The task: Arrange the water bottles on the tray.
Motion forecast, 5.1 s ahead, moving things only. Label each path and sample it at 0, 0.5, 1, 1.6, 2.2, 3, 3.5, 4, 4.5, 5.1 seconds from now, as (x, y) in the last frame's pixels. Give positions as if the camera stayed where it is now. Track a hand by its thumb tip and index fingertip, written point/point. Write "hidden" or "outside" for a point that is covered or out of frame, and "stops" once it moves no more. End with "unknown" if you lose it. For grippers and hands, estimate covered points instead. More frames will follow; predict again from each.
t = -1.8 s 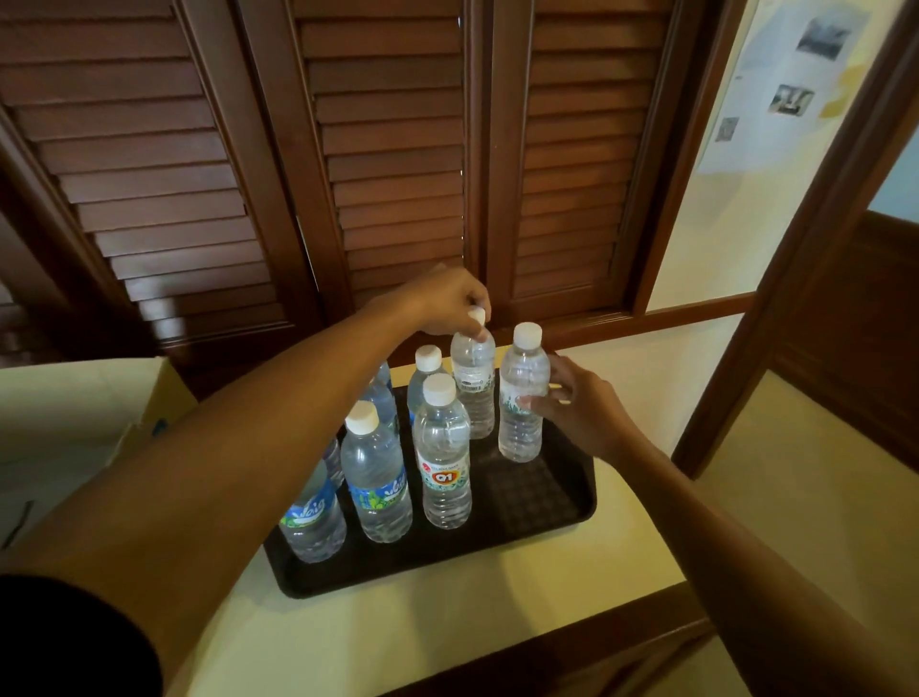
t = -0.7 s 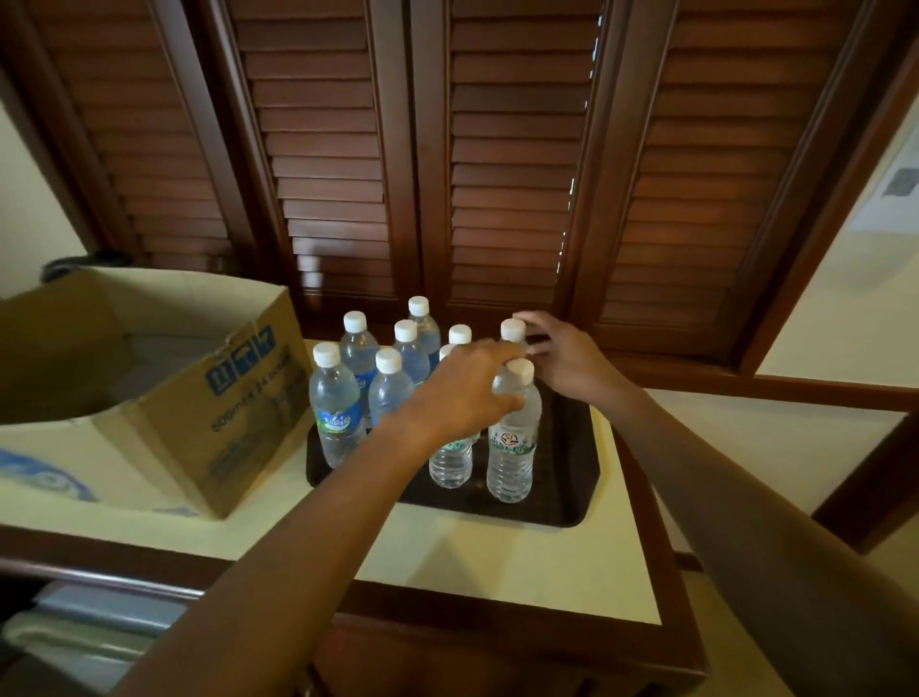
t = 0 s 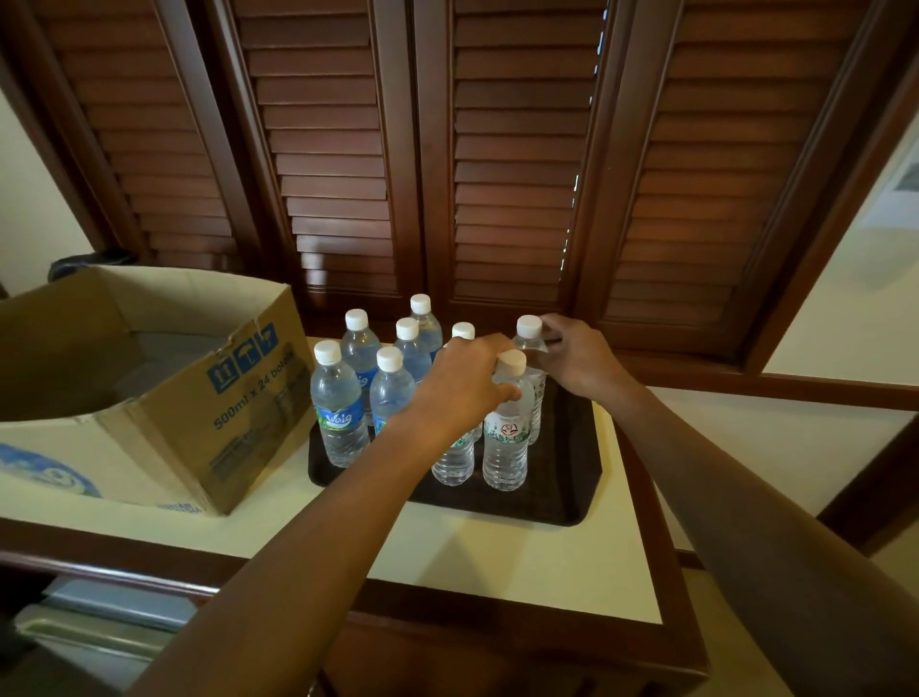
clear water bottle with white floral label: (531, 379) (536, 385) (537, 387) (540, 384) (529, 378) (528, 366) (510, 352) stops
water bottle with blue label: (424, 331) (424, 331) (424, 331) (424, 331) (424, 331) (424, 331) (424, 331) (418, 323) (510, 272) (560, 384)
left hand: (519, 390)/(510, 350) (512, 380)/(521, 356) (518, 384)/(524, 354) (517, 380)/(525, 354) (521, 376)/(525, 352) (519, 372)/(523, 341) (404, 275)/(408, 264) (356, 325)/(366, 310) (366, 329)/(366, 311) (362, 322)/(364, 309)
right hand: (514, 355)/(526, 331) (527, 346)/(528, 321) (530, 343)/(526, 319) (532, 341)/(537, 324) (523, 344)/(514, 322) (516, 338)/(515, 308) (450, 281)/(452, 256) (419, 308)/(415, 302) (529, 224)/(531, 215) (563, 335)/(567, 326)

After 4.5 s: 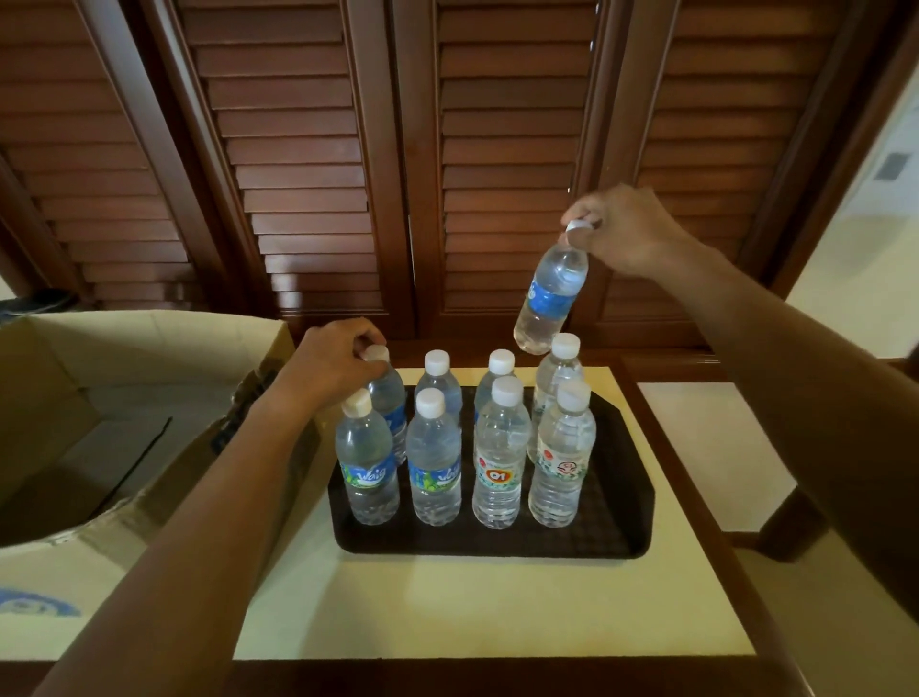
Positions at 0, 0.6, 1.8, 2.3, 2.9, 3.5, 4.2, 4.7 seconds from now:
water bottle with blue label: (551, 292) (610, 407) (603, 414) stops
left hand: (387, 366)/(385, 346) (383, 359)/(382, 343) (378, 358)/(380, 340) (378, 355)/(372, 336) (300, 434)/(321, 439) (343, 510)/(316, 491) (345, 526)/(320, 500) (344, 529)/(318, 497)
right hand: (564, 238)/(563, 226) (608, 355)/(608, 343) (607, 372)/(601, 352) (606, 378)/(599, 344) (647, 437)/(654, 413) (634, 526)/(649, 482) (641, 528)/(648, 482) (578, 445)/(603, 398)

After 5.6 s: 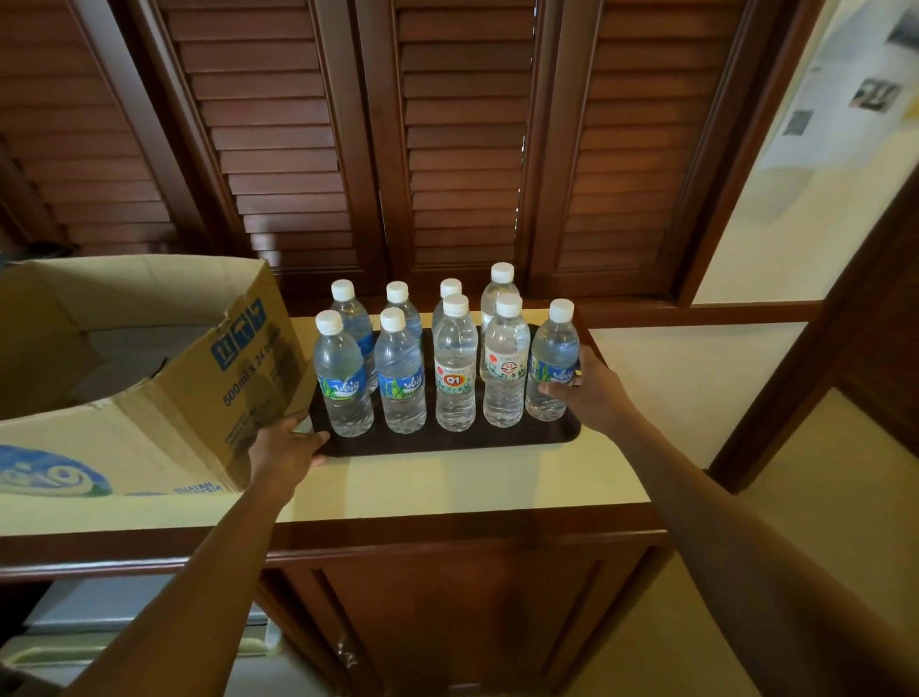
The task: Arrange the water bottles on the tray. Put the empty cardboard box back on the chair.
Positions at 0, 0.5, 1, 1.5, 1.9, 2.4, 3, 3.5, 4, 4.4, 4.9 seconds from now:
open cardboard box: (136, 374) (136, 374) (136, 374) (136, 374) (136, 374) (136, 374) (142, 385) outside outside outside outside
left hand: (328, 435)/(305, 411) (329, 436)/(306, 412) (324, 434)/(301, 409) (324, 433)/(303, 408) (322, 434)/(301, 414) (203, 396)/(215, 381) outside outside outside outside outside
right hand: (541, 385)/(559, 352) (560, 422)/(582, 388) (572, 434)/(585, 404) (573, 435)/(586, 405) (564, 438)/(578, 406) (392, 383)/(394, 361) (169, 340)/(225, 315) (36, 320)/(57, 312) outside outside outside

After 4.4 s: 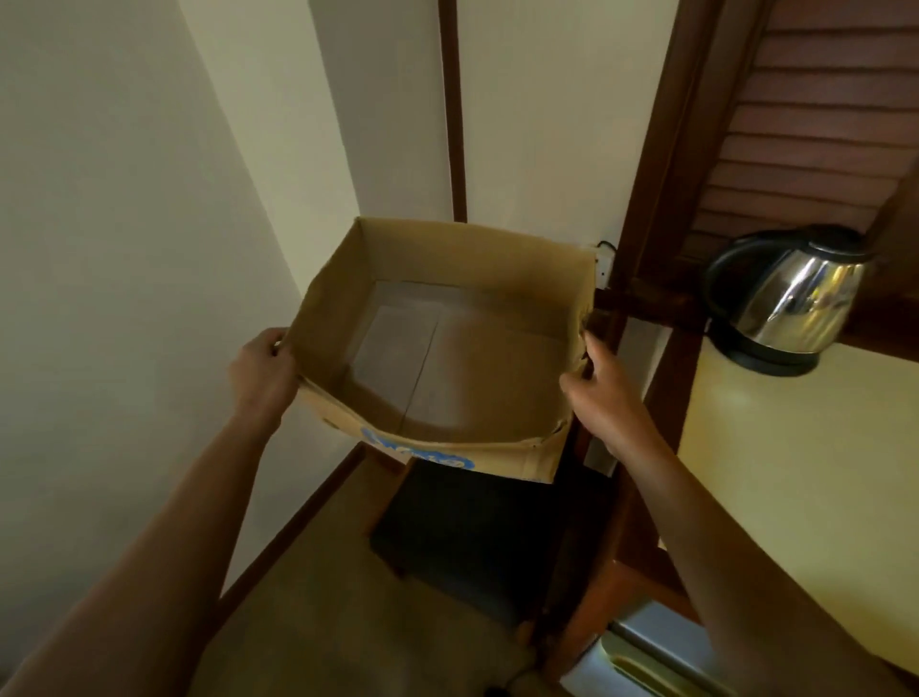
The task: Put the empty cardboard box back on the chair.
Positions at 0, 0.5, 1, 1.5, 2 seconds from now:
open cardboard box: (442, 349) (468, 426) (492, 463) (495, 480) (495, 468)
left hand: (293, 338)/(303, 334) (345, 389)/(353, 387) (396, 430)/(400, 426) (388, 462)/(388, 462) (389, 447)/(389, 447)
right hand: (563, 368)/(587, 323) (524, 431)/(540, 398) (532, 469)/(553, 440) (519, 508)/(543, 496) (528, 495)/(557, 487)

